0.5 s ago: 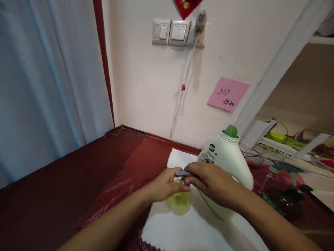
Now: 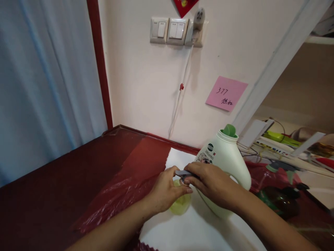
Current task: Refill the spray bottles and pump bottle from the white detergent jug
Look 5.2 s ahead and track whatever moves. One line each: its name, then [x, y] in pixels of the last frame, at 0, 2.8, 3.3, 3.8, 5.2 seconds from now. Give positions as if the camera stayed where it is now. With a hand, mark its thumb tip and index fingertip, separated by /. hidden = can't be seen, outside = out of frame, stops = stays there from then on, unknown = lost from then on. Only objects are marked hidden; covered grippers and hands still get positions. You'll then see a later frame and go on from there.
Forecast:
small yellow spray bottle with grey trigger head: [180, 195] [249, 182] [244, 177] [241, 174] [241, 174]
right hand: [186, 177]/[190, 182] [239, 181]/[247, 177] unknown

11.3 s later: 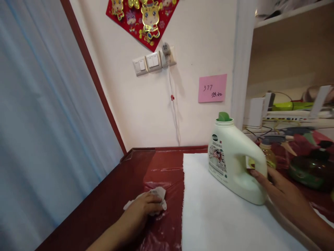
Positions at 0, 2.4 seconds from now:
left hand: [161, 209]/[168, 212] outside

